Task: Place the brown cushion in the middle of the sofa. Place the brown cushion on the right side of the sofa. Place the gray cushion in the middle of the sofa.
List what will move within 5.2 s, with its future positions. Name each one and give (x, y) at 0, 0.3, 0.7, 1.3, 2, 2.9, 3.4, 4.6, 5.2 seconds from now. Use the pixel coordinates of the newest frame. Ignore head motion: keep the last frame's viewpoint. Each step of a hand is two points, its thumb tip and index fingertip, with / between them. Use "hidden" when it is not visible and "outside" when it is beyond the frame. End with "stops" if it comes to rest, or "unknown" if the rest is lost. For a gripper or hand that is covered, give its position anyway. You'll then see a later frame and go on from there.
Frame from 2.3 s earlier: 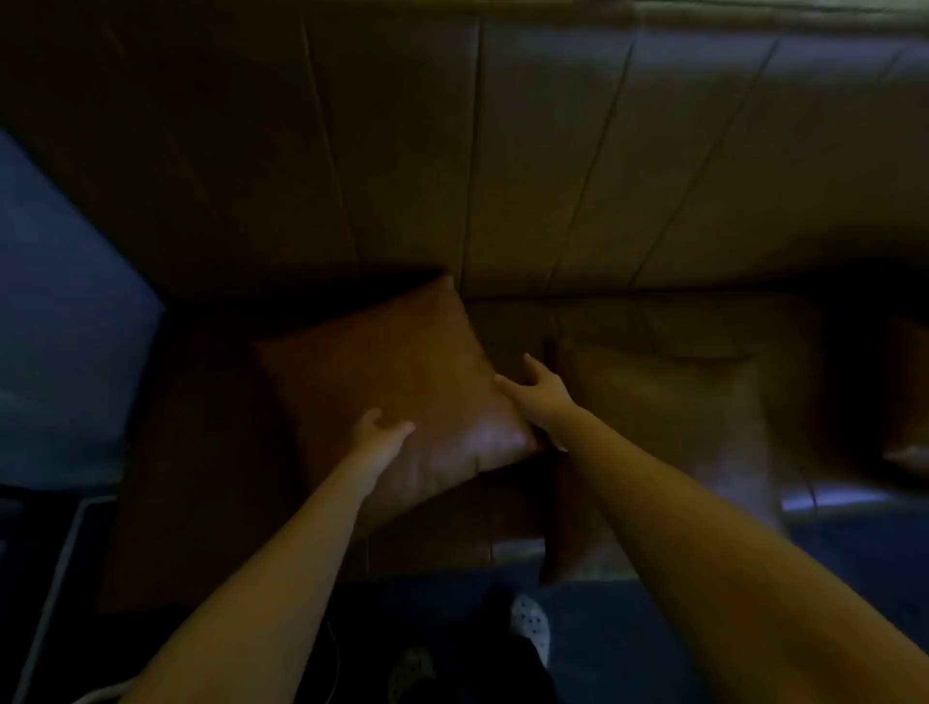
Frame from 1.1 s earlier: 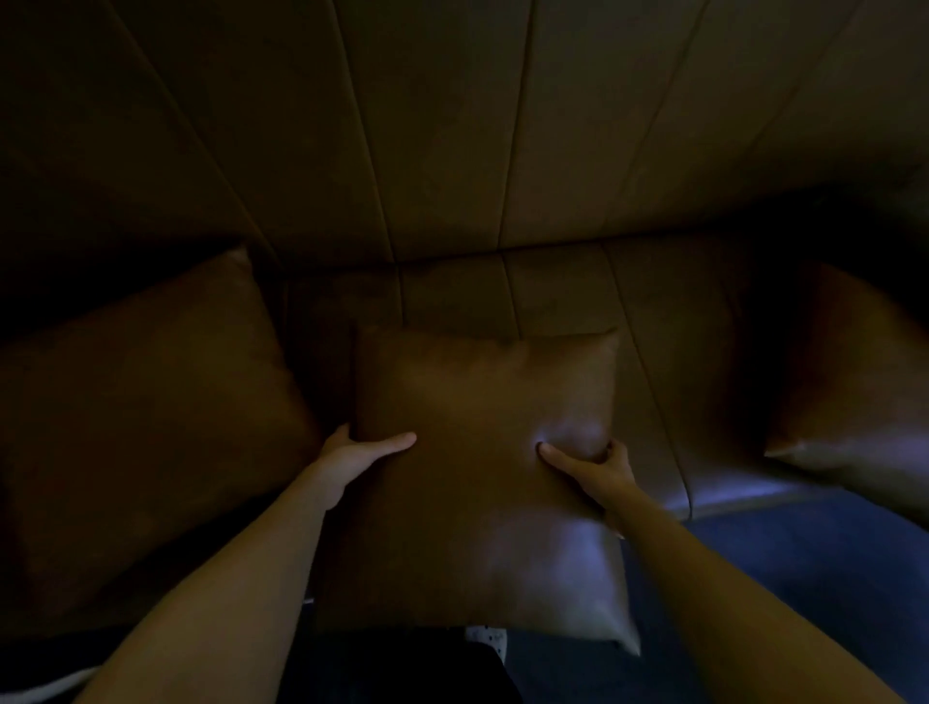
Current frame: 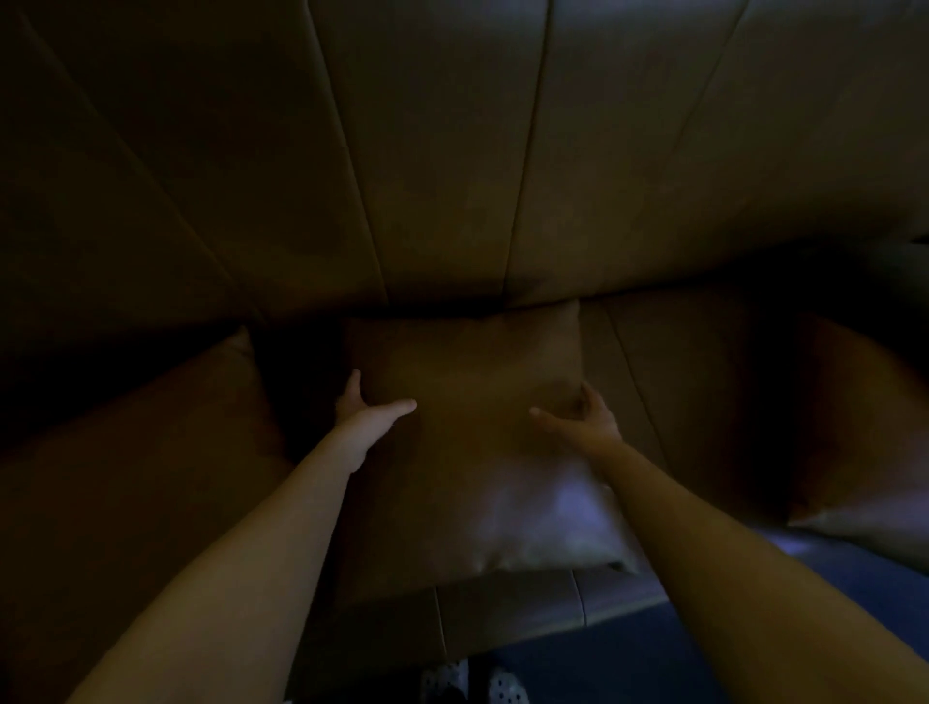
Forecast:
dark brown leather cushion: (472, 443) (464, 418) stops
tan-brown leather cushion: (874, 443) (874, 443) (874, 443) (911, 476) (893, 474) (719, 384) (750, 367) stops
left hand: (415, 398)/(358, 370) (536, 345)/(494, 323) (837, 393)/(768, 368) outside/(835, 395) (889, 449)/(783, 392) (689, 367)/(616, 322) (804, 332)/(735, 298) outside/(896, 342) outside/(871, 321)
right hand: (529, 411)/(581, 384) (620, 372)/(658, 357) (884, 401)/(901, 396) outside outside (803, 420)/(836, 416) outside outside outside

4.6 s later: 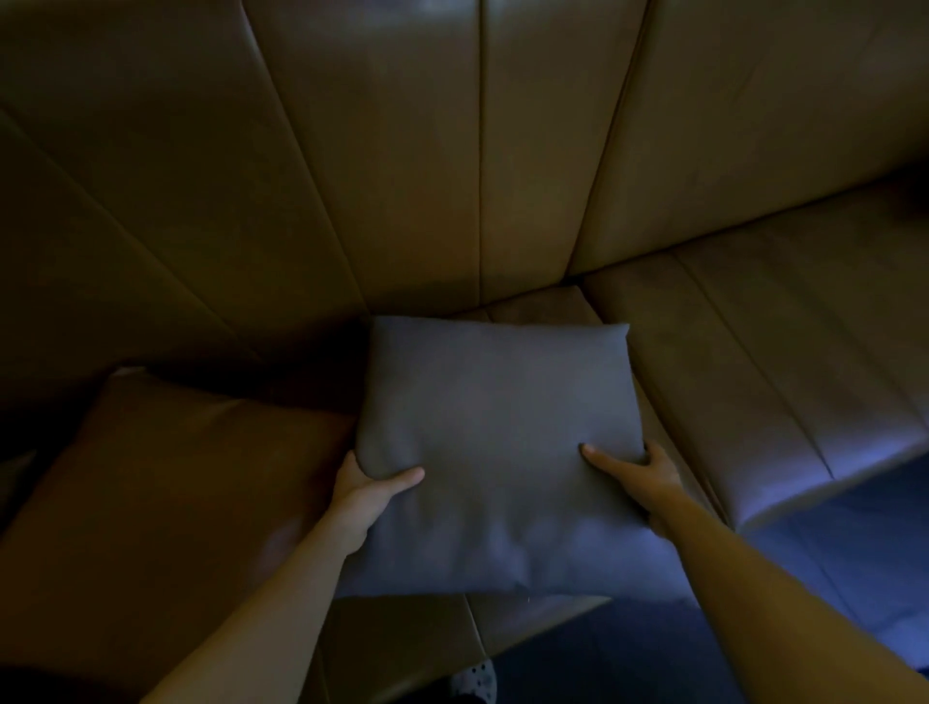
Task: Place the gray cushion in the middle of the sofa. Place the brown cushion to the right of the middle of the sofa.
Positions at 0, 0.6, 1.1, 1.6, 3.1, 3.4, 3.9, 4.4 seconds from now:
tan-brown leather cushion: (167, 523) (167, 523) (167, 523) (167, 523) (167, 523) (167, 523) (170, 552) (187, 535)
gray leather cushion: (504, 453) (502, 422) (507, 425) (505, 426) (496, 282) stops
left hand: (433, 475)/(386, 449) (433, 439)/(372, 423) (424, 391)/(366, 381) (442, 402)/(404, 399) (332, 357)/(293, 358) (179, 456)/(175, 463) (57, 579)/outside (57, 597)/(42, 619)
right hand: (583, 453)/(625, 443) (581, 427)/(626, 402) (605, 386)/(653, 374) (584, 358)/(607, 361) (494, 323)/(499, 339) (314, 377)/(319, 385) (174, 459)/(229, 427) (171, 422)/(251, 398)

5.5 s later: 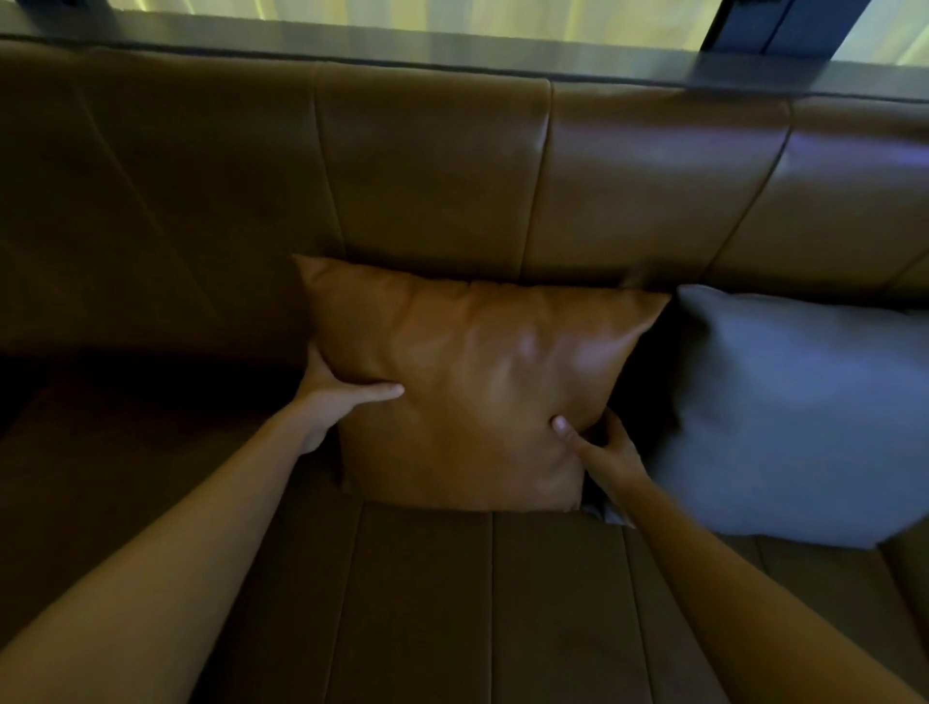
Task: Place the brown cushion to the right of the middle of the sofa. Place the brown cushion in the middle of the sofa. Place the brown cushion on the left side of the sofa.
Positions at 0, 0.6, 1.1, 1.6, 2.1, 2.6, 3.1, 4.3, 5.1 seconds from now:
dark brown leather cushion: (123, 486) (123, 486) (123, 486) (123, 486) (123, 486) (91, 545) (91, 549) (184, 377) (232, 371)
left hand: (413, 385)/(333, 323) (406, 374)/(323, 354) (226, 421)/(218, 415) outside outside outside outside/(13, 462) (8, 386)/outside outside
right hand: (557, 416)/(588, 400) (557, 415)/(580, 429) (407, 403)/(430, 433) (24, 510)/(98, 533) (74, 509)/(145, 514) (127, 512)/(251, 493) (74, 520)/(238, 504) (160, 423)/(265, 415) outside

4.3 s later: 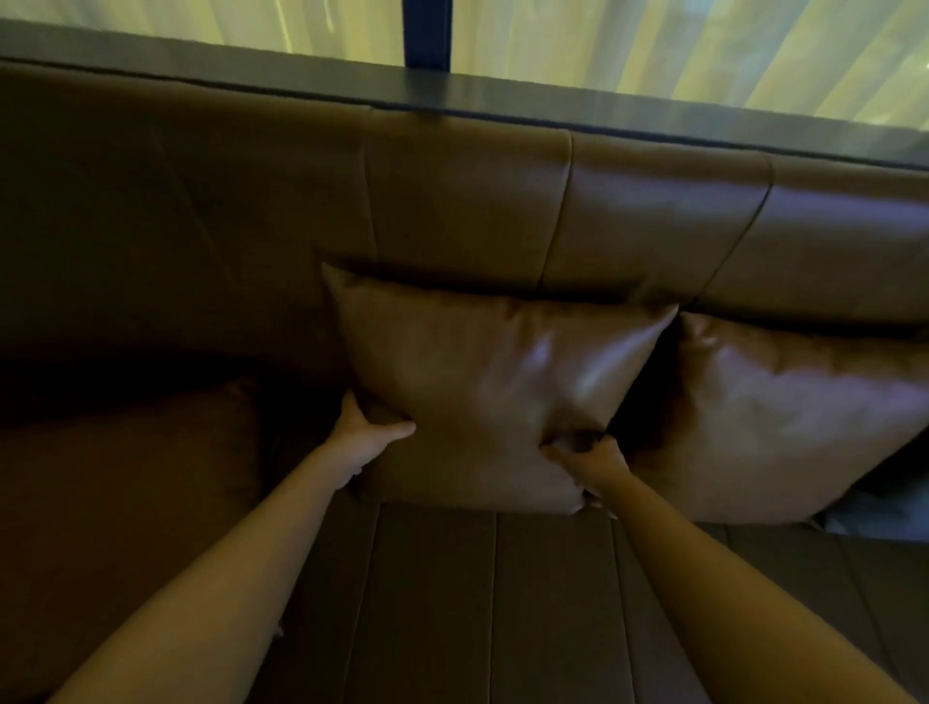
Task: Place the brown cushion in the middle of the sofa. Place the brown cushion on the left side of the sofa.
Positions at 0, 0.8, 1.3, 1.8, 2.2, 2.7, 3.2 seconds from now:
tan-brown leather cushion: (116, 515) (116, 515) (116, 515) (112, 532) (107, 455) (187, 373) (188, 372)
dark brown leather cushion: (479, 399) (513, 393) stops
left hand: (418, 415)/(356, 384) (25, 509)/(15, 505) outside (13, 516)/(15, 511) outside (97, 390)/(65, 343) (111, 382)/(65, 358)
right hand: (536, 448)/(590, 439) (207, 472)/(245, 474) (85, 511)/(215, 468) (126, 471)/(249, 448) (157, 453)/(270, 419) (226, 387)/(324, 365) (238, 382)/(323, 378)

